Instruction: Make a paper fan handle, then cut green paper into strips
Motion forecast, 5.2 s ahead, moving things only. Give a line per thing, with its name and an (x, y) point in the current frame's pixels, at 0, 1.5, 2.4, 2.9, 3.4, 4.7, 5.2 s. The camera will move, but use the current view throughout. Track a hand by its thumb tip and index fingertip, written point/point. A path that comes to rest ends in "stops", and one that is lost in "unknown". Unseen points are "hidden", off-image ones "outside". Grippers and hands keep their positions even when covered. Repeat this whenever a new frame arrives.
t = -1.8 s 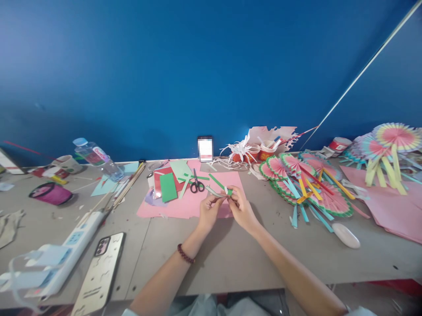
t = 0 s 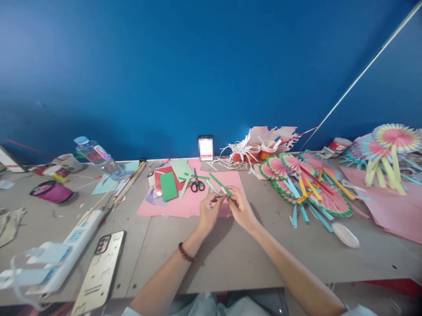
green paper strip: (216, 190) (214, 192) (213, 190) (214, 187) (213, 188) (210, 196) (209, 201)

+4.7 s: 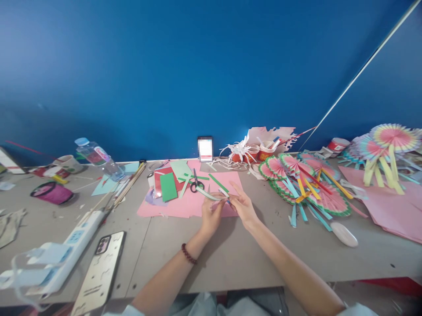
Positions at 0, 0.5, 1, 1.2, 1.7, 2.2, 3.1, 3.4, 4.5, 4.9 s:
green paper strip: (210, 197) (208, 201) (210, 204) (210, 205) (209, 192) (210, 190) (214, 199) (214, 190) (227, 197) (228, 199)
roll of double-sided tape: (233, 194) (234, 195) (234, 196) (234, 198) (228, 195) (230, 197) (234, 191) (240, 181) (256, 186) (256, 186)
left hand: (225, 198)/(226, 199) (225, 198)/(226, 202) (226, 199)/(227, 205) (227, 199)/(227, 206) (223, 196)/(223, 197) (223, 195)/(223, 201) (228, 204)/(229, 207) (224, 195)/(222, 202) (234, 207)/(230, 215) (234, 208)/(229, 214)
right hand: (227, 198)/(226, 182) (226, 198)/(226, 182) (227, 198)/(227, 183) (228, 198)/(228, 183) (226, 199)/(225, 183) (226, 200)/(224, 184) (237, 189)/(235, 178) (240, 186)/(239, 176) (233, 188)/(229, 197) (227, 197)/(229, 201)

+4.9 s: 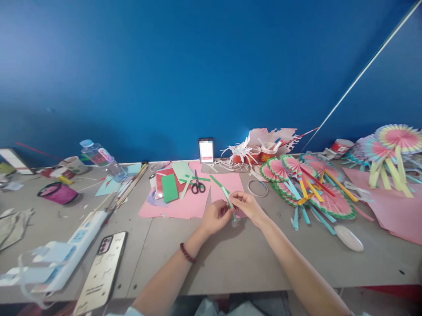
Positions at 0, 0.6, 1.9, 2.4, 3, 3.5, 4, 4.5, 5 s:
green paper strip: (229, 200) (231, 208) (228, 201) (228, 201) (228, 203) (231, 214) (230, 218) (227, 210) (213, 189)
left hand: (235, 209)/(229, 215) (221, 194)/(219, 198) (226, 200)/(229, 204) (225, 201)/(229, 204) (225, 200)/(229, 204) (226, 200)/(228, 204) (224, 200)/(228, 204) (224, 199)/(226, 202) (206, 188)/(204, 190)
right hand: (228, 198)/(230, 202) (227, 200)/(227, 198) (230, 198)/(225, 200) (230, 199)/(225, 201) (230, 198)/(226, 202) (230, 198)/(227, 200) (227, 198)/(225, 198) (230, 197)/(231, 200) (238, 189)/(240, 194)

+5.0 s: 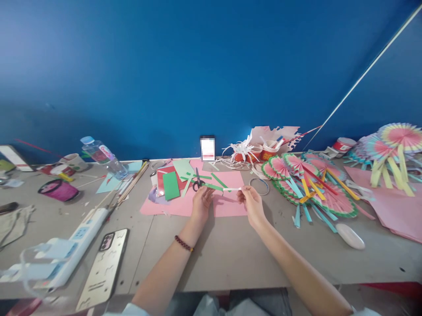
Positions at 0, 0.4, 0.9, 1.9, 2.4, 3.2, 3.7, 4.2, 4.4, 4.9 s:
green paper strip: (214, 187) (213, 184) (214, 190) (216, 191) (220, 196) (236, 204) (246, 199) (247, 190) (243, 187) (247, 188)
left hand: (208, 186)/(205, 188) (198, 183)/(197, 185) (211, 186)/(208, 191) (214, 187)/(211, 193) (215, 188)/(213, 192) (224, 194)/(222, 198) (232, 208)/(237, 204) (236, 212)/(238, 213) (230, 208)/(233, 208) (228, 209)/(233, 208)
right hand: (240, 188)/(242, 192) (255, 184)/(256, 186) (307, 174)/(308, 178) (239, 150)/(238, 154) (231, 157)/(229, 161) (228, 196)/(229, 202) (240, 186)/(243, 188) (243, 194)/(246, 182) (242, 197)/(246, 182) (243, 195)/(252, 182)

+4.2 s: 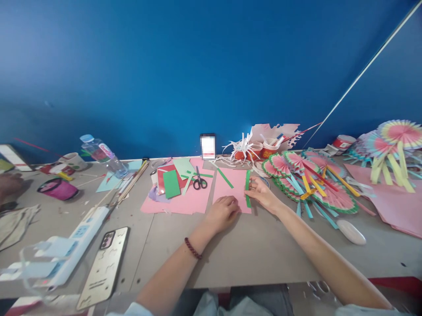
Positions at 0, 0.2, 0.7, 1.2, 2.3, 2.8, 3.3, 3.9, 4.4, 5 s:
left hand: (236, 210)/(238, 211) (230, 206)/(233, 206) (229, 206)/(234, 206) (217, 204)/(224, 205) (233, 217)/(240, 213) (234, 218)/(240, 212) (233, 217)/(240, 212) (233, 218)/(240, 212) (234, 217)/(241, 212) (234, 221)/(243, 213)
right hand: (244, 191)/(247, 180) (242, 195)/(246, 180) (244, 192)/(253, 179) (245, 190)/(258, 177) (244, 203)/(248, 186) stops

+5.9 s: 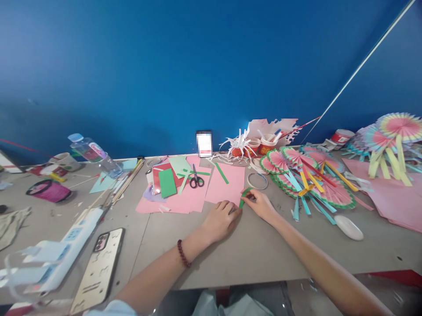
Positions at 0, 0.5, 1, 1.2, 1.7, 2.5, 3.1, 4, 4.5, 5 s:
left hand: (231, 218)/(241, 211) (231, 218)/(241, 211) (233, 218)/(242, 211) (233, 218)/(241, 210) (233, 218)/(241, 210) (234, 219)/(241, 211) (235, 220)/(241, 212) (241, 204)/(241, 204) stops
right hand: (241, 197)/(245, 199) (240, 196)/(244, 199) (241, 192)/(240, 196) (241, 192)/(240, 196) (241, 193)/(239, 196) (241, 193)/(239, 196) (241, 193)/(242, 198) (241, 184)/(246, 190) (240, 182)/(242, 187) (240, 184)/(241, 187)

